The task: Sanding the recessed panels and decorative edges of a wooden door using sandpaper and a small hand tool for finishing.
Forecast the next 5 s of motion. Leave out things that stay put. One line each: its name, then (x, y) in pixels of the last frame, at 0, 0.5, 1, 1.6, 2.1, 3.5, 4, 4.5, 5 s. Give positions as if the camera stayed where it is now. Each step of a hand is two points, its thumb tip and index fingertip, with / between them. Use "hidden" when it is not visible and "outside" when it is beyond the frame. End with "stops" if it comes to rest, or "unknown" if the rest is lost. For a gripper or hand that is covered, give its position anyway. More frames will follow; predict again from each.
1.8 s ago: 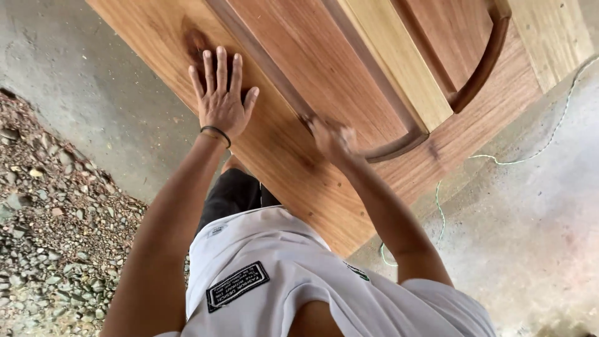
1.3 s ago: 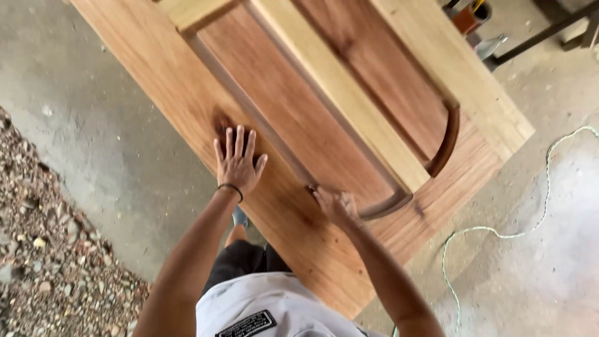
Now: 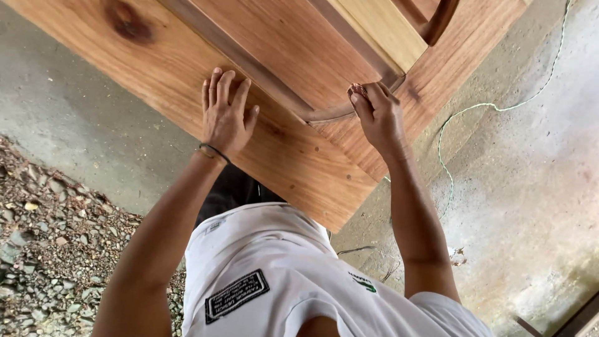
folded reddish-brown sandpaper: (357, 91) (310, 106) (301, 98) (288, 99) outside outside outside (197, 8) outside
left hand: (259, 108)/(251, 82) (264, 111)/(261, 101) (239, 94)/(231, 78) (172, 60)/(161, 50) outside outside outside outside outside
right hand: (353, 94)/(355, 97) (312, 108)/(315, 105) (305, 104)/(310, 102) (298, 96)/(291, 93) outside outside outside (196, 11)/(200, 18) (182, 32)/(204, 23)

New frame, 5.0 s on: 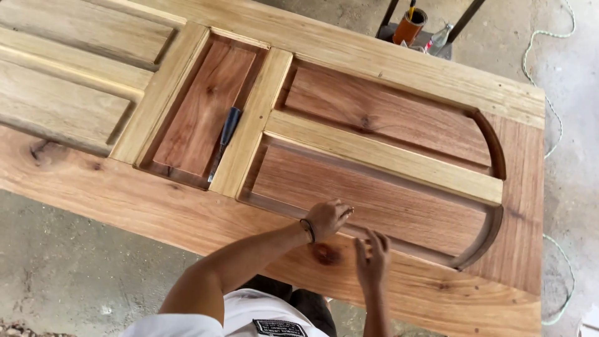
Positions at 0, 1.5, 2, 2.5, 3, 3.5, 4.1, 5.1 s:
folded reddish-brown sandpaper: (348, 212) (454, 260) (446, 253) (455, 256) (449, 254) (440, 252) (437, 251) (256, 168)
left hand: (350, 212)/(347, 210) (449, 253)/(449, 252) (448, 252)/(443, 251) (451, 252)/(446, 252) (445, 253)/(444, 252) (436, 250)/(435, 249) (433, 248)/(430, 247) (255, 175)/(254, 175)
right hand: (358, 239)/(367, 227) (430, 289)/(433, 279) (428, 290)/(432, 281) (427, 292)/(431, 281) (428, 293)/(432, 282) (428, 292)/(432, 281) (428, 293)/(430, 281) (425, 288)/(420, 281)

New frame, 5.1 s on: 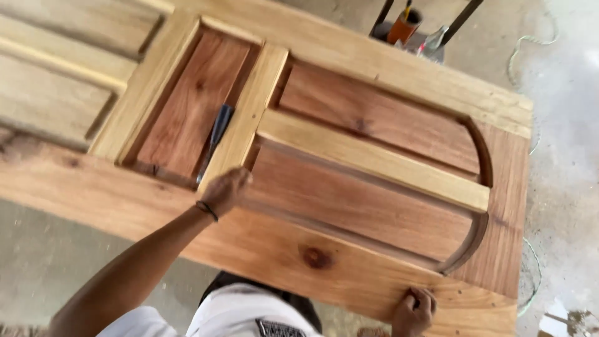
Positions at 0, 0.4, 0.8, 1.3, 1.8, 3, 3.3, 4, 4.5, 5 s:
folded reddish-brown sandpaper: (249, 176) (241, 182) (246, 182) (244, 172) (252, 150) (250, 162) (249, 173) (257, 149) stops
left hand: (248, 183)/(247, 183) (241, 182)/(238, 188) (245, 185)/(244, 192) (240, 176)/(243, 186) (253, 157)/(251, 159) (249, 162)/(252, 167) (246, 172)/(249, 178) (255, 161)/(257, 158) (254, 157)/(259, 155) (254, 164)/(257, 160)
right hand: (416, 297)/(411, 290) (396, 264)/(386, 257) (365, 242)/(356, 234) (354, 239)/(352, 230) (353, 244)/(354, 234) (353, 242)/(353, 233) (353, 243)/(354, 232) (352, 245)/(354, 233) (355, 241)/(353, 231) (351, 245)/(354, 234)

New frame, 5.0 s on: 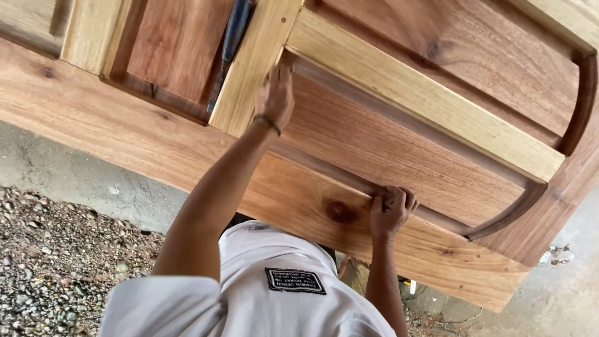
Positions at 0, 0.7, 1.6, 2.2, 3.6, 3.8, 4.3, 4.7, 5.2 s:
folded reddish-brown sandpaper: (289, 68) (274, 102) (267, 116) (282, 79) (289, 72) (286, 77) (222, 112) (273, 108) (270, 110)
left hand: (283, 86)/(287, 81) (272, 108)/(270, 106) (266, 121)/(264, 123) (278, 93)/(280, 91) (283, 81)/(285, 81) (283, 87)/(281, 92) (222, 119)/(218, 127) (266, 121)/(266, 121) (263, 125)/(264, 123)
right hand: (382, 198)/(388, 189) (381, 196)/(388, 189) (381, 196)/(387, 189) (381, 198)/(387, 190) (385, 198)/(386, 193) (387, 200)/(387, 192) (339, 166)/(337, 162) (293, 168)/(290, 165) (326, 181)/(324, 182)

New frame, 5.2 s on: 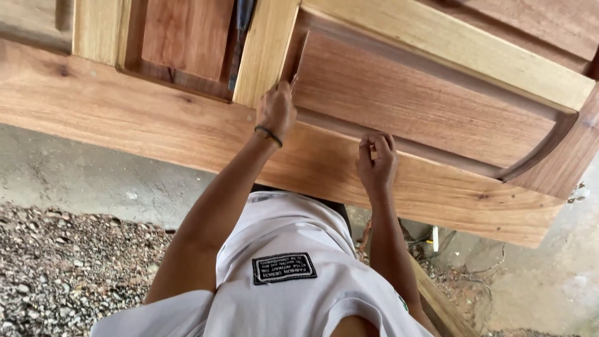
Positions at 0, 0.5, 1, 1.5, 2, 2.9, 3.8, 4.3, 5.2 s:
folded reddish-brown sandpaper: (293, 81) (297, 57) (306, 26) (299, 37) (296, 49) (302, 24) (491, 212) (540, 234) (580, 171)
left hand: (288, 98)/(288, 96) (292, 82)/(293, 76) (292, 42)/(302, 52) (291, 61)/(292, 60) (287, 78)/(291, 75) (292, 54)/(295, 54) (462, 195)/(478, 178) (518, 145)/(558, 118) (486, 103)/(482, 94)
right hand: (364, 140)/(363, 142) (382, 144)/(381, 144) (400, 141)/(396, 138) (408, 144)/(407, 142) (410, 145)/(408, 141) (414, 151)/(414, 152) (496, 211)/(490, 209) (546, 233)/(535, 231) (582, 168)/(579, 168)

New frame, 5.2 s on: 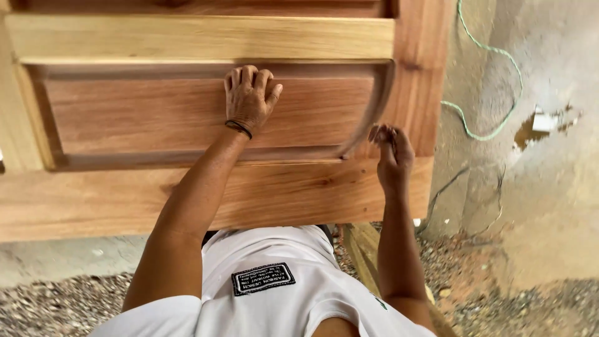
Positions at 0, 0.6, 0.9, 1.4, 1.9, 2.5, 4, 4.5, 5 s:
folded reddish-brown sandpaper: (379, 134) (332, 73) (247, 71) (208, 75) (219, 75) (141, 77) (129, 71) (163, 74) (308, 71)
left hand: (279, 87)/(266, 80) (205, 78)/(188, 80) (180, 75)/(174, 82) (66, 88)/(58, 94) (20, 102)/(12, 100) (5, 104)/(7, 104) outside (10, 105)/(10, 111) (70, 86)/(67, 81)
right hand: (381, 130)/(376, 132) (331, 75)/(328, 75) (254, 74)/(256, 77) (228, 80)/(212, 75) (234, 77)/(218, 69) (156, 75)/(141, 71) (120, 64)/(126, 71) (155, 67)/(168, 61) (306, 66)/(302, 73)

